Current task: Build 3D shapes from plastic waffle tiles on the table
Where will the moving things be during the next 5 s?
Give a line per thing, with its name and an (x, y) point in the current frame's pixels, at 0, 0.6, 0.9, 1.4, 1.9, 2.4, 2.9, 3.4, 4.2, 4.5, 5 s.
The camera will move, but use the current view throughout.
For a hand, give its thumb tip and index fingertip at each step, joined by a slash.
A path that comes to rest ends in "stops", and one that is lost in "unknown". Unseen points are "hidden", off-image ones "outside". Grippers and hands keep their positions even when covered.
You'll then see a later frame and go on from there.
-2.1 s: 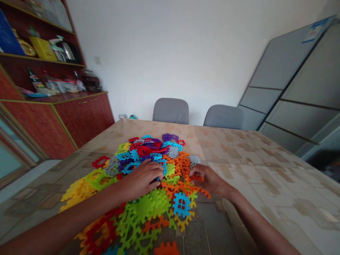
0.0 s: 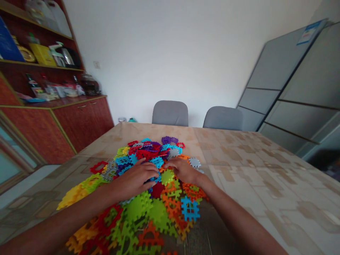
orange triangular tiles: hidden hidden hidden hidden hidden hidden (208, 192) (208, 194) outside outside outside
lime green square tile: (168, 176) (168, 186) (162, 186) (158, 187) stops
left hand: (156, 182)/(160, 182) (163, 207)/(169, 199) (153, 196)/(159, 195) (147, 203)/(158, 198) (148, 203)/(159, 202) (147, 214)/(159, 210) outside/(180, 248) outside/(183, 251) outside outside outside
right hand: (174, 169)/(164, 171) (187, 186)/(180, 185) (185, 179)/(178, 179) (174, 180)/(169, 178) (180, 176)/(178, 173) (186, 173)/(183, 167) (210, 190)/(206, 179) (211, 199)/(204, 183) outside/(185, 236) outside/(189, 240) outside

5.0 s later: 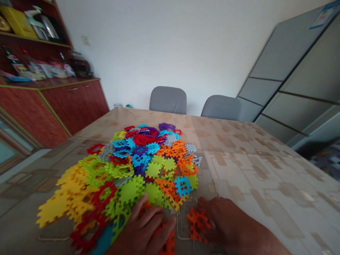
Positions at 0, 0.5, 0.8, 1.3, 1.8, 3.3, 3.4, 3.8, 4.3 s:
orange triangular tiles: (198, 224) (197, 227) (201, 220) (200, 209) (206, 213) (206, 218) (206, 219) (204, 220) (205, 218)
left hand: (166, 240)/(174, 223) (168, 233)/(172, 222) (167, 234)/(172, 224) (166, 236)/(173, 224) (165, 238)/(174, 224) (162, 200)/(174, 191) (160, 199)/(170, 188) (160, 189)/(172, 176) (160, 186)/(171, 173)
right hand: (204, 233)/(199, 223) (203, 242)/(186, 220) (208, 231)/(192, 209) (206, 222)/(200, 211) (211, 210)/(197, 203) (201, 202)/(202, 212) (201, 203)/(200, 211) (207, 243)/(193, 212) (201, 205)/(194, 199)

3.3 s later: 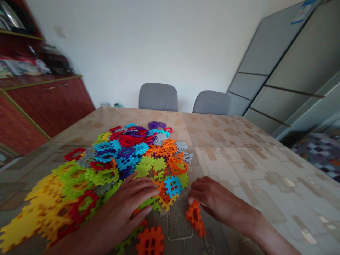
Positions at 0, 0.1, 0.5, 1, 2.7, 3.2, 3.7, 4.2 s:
orange triangular tiles: (195, 217) (195, 218) (194, 218) (194, 217) (194, 217) (195, 217) (194, 213) (195, 228)
left hand: (150, 204)/(162, 192) (147, 203)/(158, 190) (148, 192)/(160, 176) (148, 188)/(160, 174) unknown
right hand: (190, 201)/(192, 210) (190, 202)/(190, 210) (197, 242)/(183, 211) (190, 204)/(184, 199) (196, 246)/(186, 202) (194, 241)/(188, 206) (188, 232)/(189, 213) (177, 240)/(174, 213)

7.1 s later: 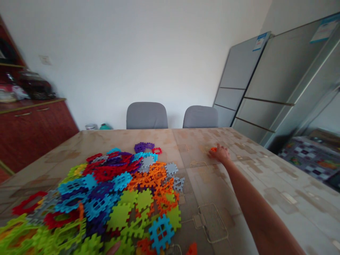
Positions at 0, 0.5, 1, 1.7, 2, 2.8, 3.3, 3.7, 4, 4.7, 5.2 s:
light blue window tile: (161, 233) (161, 233) (161, 233) outside outside stops
orange triangular tiles: (192, 249) (192, 249) outside outside outside outside outside outside outside outside outside
right hand: (211, 150)/(214, 147) (195, 219)/(185, 201) outside outside outside outside outside outside outside outside outside

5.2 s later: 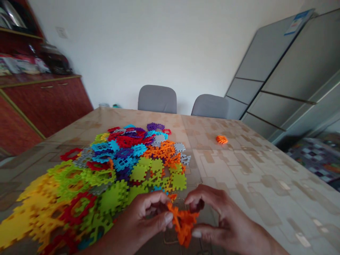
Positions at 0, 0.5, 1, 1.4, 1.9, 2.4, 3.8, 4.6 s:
light blue window tile: (160, 195) (160, 195) (160, 195) (160, 195) (159, 198) (156, 197) (152, 190) (152, 190)
left hand: (173, 214)/(172, 219) (169, 219)/(180, 199) (164, 221)/(179, 197) (158, 212)/(173, 192) (153, 206)/(171, 187) (154, 198)/(170, 182) (179, 218)/(182, 212) (183, 215)/(181, 215)
right hand: (188, 239)/(184, 216) (191, 214)/(196, 214) (196, 248)/(180, 206) (193, 243)/(173, 206) (194, 244)/(173, 211) (190, 237)/(179, 211) (191, 212)/(194, 218) (189, 230)/(183, 218)

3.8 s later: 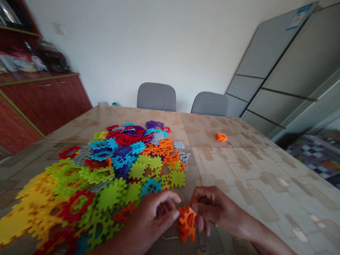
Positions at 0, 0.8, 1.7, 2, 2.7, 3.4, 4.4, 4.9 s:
light blue window tile: (151, 188) (151, 188) (147, 175) (142, 170) stops
orange triangular tiles: (187, 222) (184, 224) (184, 225) (184, 225) (184, 225) (187, 225) (184, 217) (186, 215)
orange triangle tile: (167, 198) (167, 198) (167, 198) (160, 199) (168, 188) hidden hidden hidden
left hand: (178, 214)/(180, 208) (182, 211)/(179, 211) (139, 181)/(154, 173) (134, 194)/(145, 190) (136, 209)/(146, 207) (170, 242)/(174, 239) unknown
right hand: (189, 209)/(192, 214) (188, 227)/(181, 214) (186, 213)/(178, 206) (173, 207)/(165, 204) (174, 186)/(166, 190) (185, 213)/(182, 214) (190, 244)/(171, 210) (182, 237)/(170, 214)

